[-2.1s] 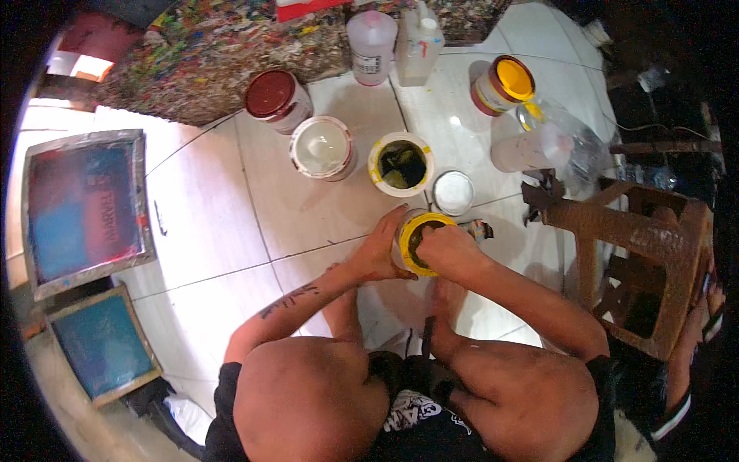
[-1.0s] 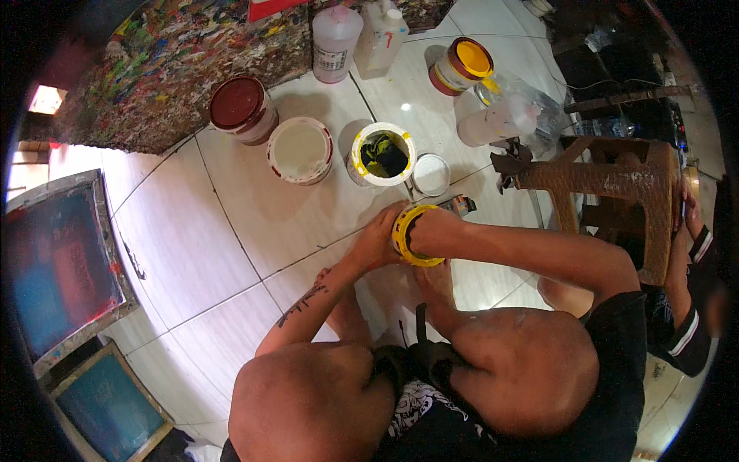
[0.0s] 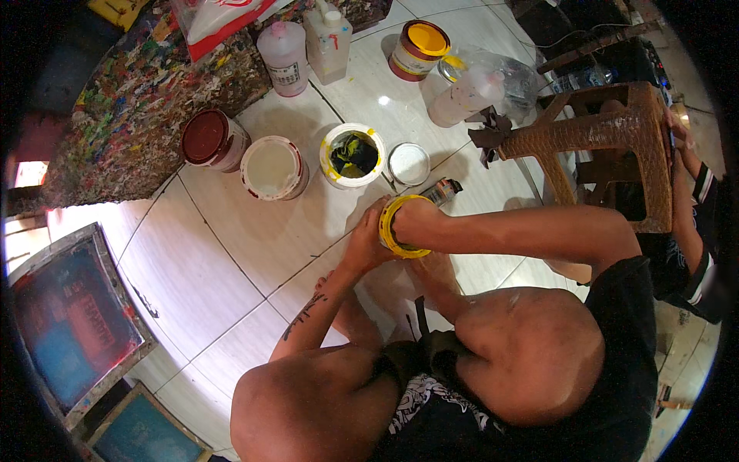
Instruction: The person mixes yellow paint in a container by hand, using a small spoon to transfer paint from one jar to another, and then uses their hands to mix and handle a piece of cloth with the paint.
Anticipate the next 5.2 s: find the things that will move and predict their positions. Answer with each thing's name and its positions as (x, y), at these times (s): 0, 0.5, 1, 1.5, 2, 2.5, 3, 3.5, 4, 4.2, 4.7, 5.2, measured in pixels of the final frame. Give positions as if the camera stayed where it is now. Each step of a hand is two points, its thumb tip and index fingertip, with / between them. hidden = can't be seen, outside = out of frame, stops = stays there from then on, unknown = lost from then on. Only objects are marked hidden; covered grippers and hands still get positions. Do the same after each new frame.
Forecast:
yellow-rimmed paint tub: (404, 226) (405, 225) (406, 227) (410, 228) (414, 229) (419, 225) (418, 223) (414, 226) (411, 227) (408, 228) (400, 229) (394, 228)
left hand: (405, 250)/(387, 198) (405, 251)/(388, 198) (408, 252)/(389, 197) (409, 251)/(392, 196) (410, 252)/(394, 198) (419, 249)/(396, 197) (420, 249)/(395, 198) (418, 248)/(392, 200) (413, 247)/(390, 201) (410, 247)/(389, 204) (413, 251)/(376, 213) (404, 254)/(374, 215)
right hand: (412, 232)/(410, 230) (417, 231)/(416, 227) (414, 236)/(413, 233) (420, 229)/(421, 226) (423, 229)/(426, 226) (431, 228)/(432, 223) (437, 236)/(438, 233) (427, 233)/(428, 229) (420, 238)/(423, 233) (411, 237)/(414, 238) (416, 241)/(415, 237) (416, 245)/(415, 243)

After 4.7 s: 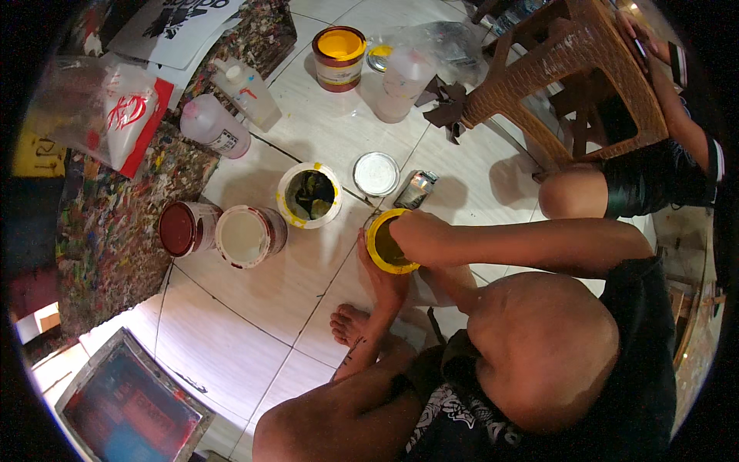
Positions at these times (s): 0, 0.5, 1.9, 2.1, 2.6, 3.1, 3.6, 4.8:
yellow-rimmed paint tub: (394, 240) (389, 241) (390, 239) (388, 239) (389, 239) (390, 237) (391, 235) (296, 189)
left hand: (415, 256)/(365, 234) (409, 261)/(364, 235) (410, 257)/(365, 231) (409, 258)/(363, 231) (410, 258)/(365, 229) (414, 256)/(368, 225) (413, 253)/(369, 223) (317, 205)/(238, 171)
right hand: (410, 250)/(409, 245) (411, 254)/(410, 251) (402, 245)/(400, 242) (408, 252)/(405, 251) (405, 250)/(404, 247) (407, 246)/(404, 243) (418, 246)/(417, 244) (359, 194)/(348, 181)

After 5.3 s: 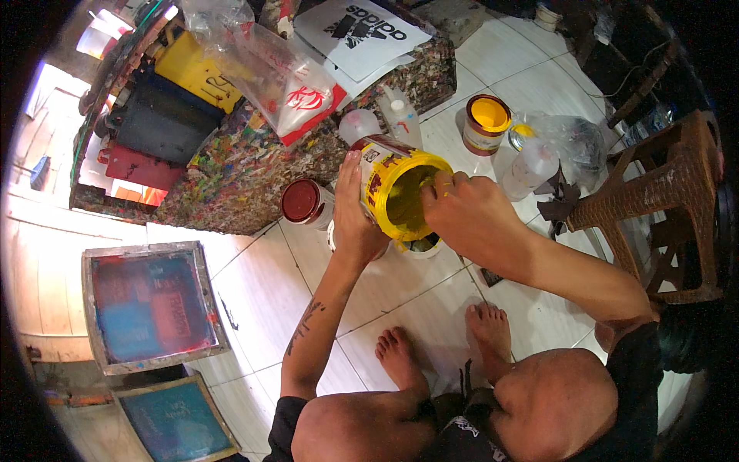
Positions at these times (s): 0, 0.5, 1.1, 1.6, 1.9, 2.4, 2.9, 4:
yellow-rimmed paint tub: (398, 191) (392, 186) (374, 183) (360, 183) (357, 188) (365, 196) stops
small paint-covered spoon: hidden (408, 198) (417, 206) (446, 225) (439, 231) (433, 244) (424, 244) (445, 221)
left hand: (406, 206)/(363, 160) (390, 198)/(363, 169) (374, 194)/(344, 167) (357, 195)/(328, 168) (350, 197)/(319, 171) (368, 211)/(330, 180) stops
right hand: (449, 214)/(444, 202) (423, 206)/(419, 201) (443, 216)/(432, 211) (469, 239)/(465, 232) (468, 252)/(460, 242) (453, 257)/(452, 255) (438, 245)/(444, 247) (465, 221)/(464, 219)

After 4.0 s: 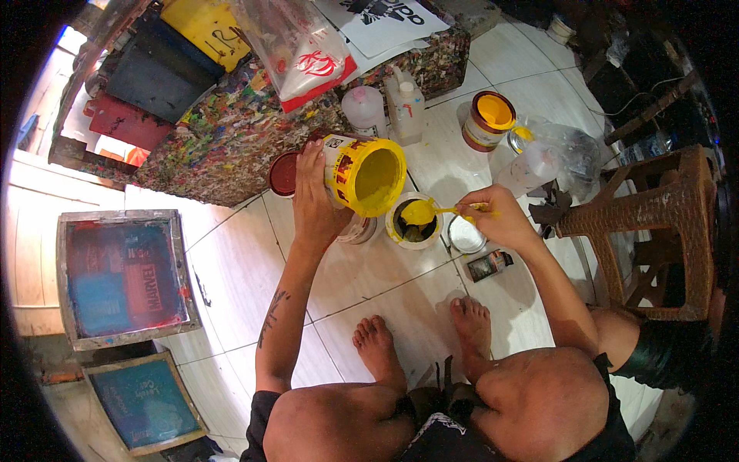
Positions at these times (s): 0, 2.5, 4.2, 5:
small paint-covered spoon: (440, 210) hidden hidden (480, 193)
right hand: (461, 213)/(460, 211) (468, 210)/(461, 195) (461, 189)/(456, 173) (491, 218)/(485, 208)

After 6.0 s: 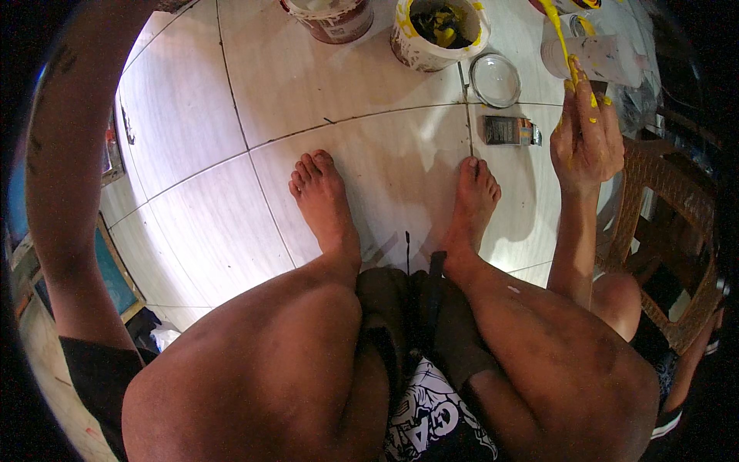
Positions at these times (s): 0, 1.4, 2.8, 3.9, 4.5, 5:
yellow-rimmed paint tub: hidden hidden hidden (291, 74) (306, 66) (306, 66)
small paint-covered spoon: (562, 42) (531, 28) (532, 26) (438, 27) stops
dark crumpled rag: (595, 112) (595, 112) (595, 112) (595, 112) (590, 114) (550, 145)
right hand: (562, 88)/(567, 68) (565, 98)/(567, 80) (579, 59)/(565, 57) (442, 24)/(453, 24) (579, 109)/(587, 104) (582, 139)/(569, 111)

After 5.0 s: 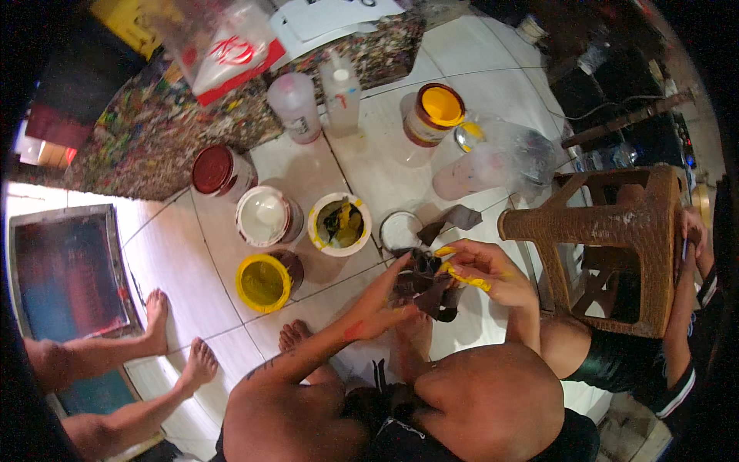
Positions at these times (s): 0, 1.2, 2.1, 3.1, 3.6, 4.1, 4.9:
small paint-covered spoon: (344, 219) (344, 219) (344, 219) (334, 219) (307, 236) (322, 250) (339, 251)
dark crumpled rag: (427, 289) (357, 304) (353, 307) (402, 277) (412, 264) (404, 255) (359, 292)
left hand: (415, 299)/(414, 266) (360, 281)/(372, 292) (353, 283)/(364, 287) (322, 218)/(323, 210) (276, 241)/(271, 240) (307, 296)/(305, 290) (333, 299)/(334, 302)
right hand: (456, 268)/(443, 251) (373, 288)/(374, 284) (369, 315)/(352, 279) (407, 268)/(404, 259) (408, 242)/(407, 243) (411, 230)/(404, 224) (372, 290)/(368, 274)

